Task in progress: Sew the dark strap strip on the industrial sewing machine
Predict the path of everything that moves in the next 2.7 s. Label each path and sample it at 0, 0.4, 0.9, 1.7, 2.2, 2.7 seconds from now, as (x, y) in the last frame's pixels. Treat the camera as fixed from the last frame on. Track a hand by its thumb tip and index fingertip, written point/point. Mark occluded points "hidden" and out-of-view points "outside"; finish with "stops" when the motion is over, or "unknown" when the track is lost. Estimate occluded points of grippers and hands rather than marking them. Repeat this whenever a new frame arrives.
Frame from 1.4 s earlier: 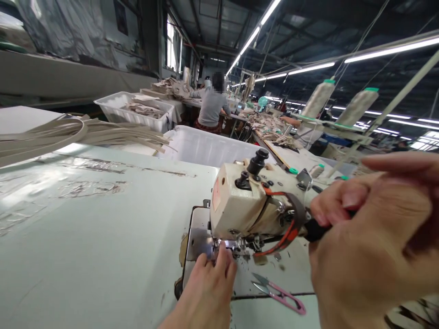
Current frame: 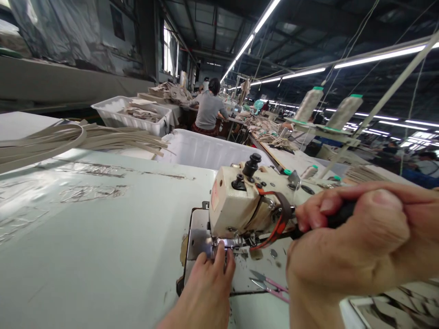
black-handled screwdriver: (303, 228) (322, 223) (306, 228) (299, 226) (310, 221) (303, 223)
right hand: (382, 195)/(376, 203) (400, 206)/(385, 191) (389, 201)/(378, 206) (389, 192)/(367, 194) (388, 196)/(377, 187) (372, 192)/(374, 210)

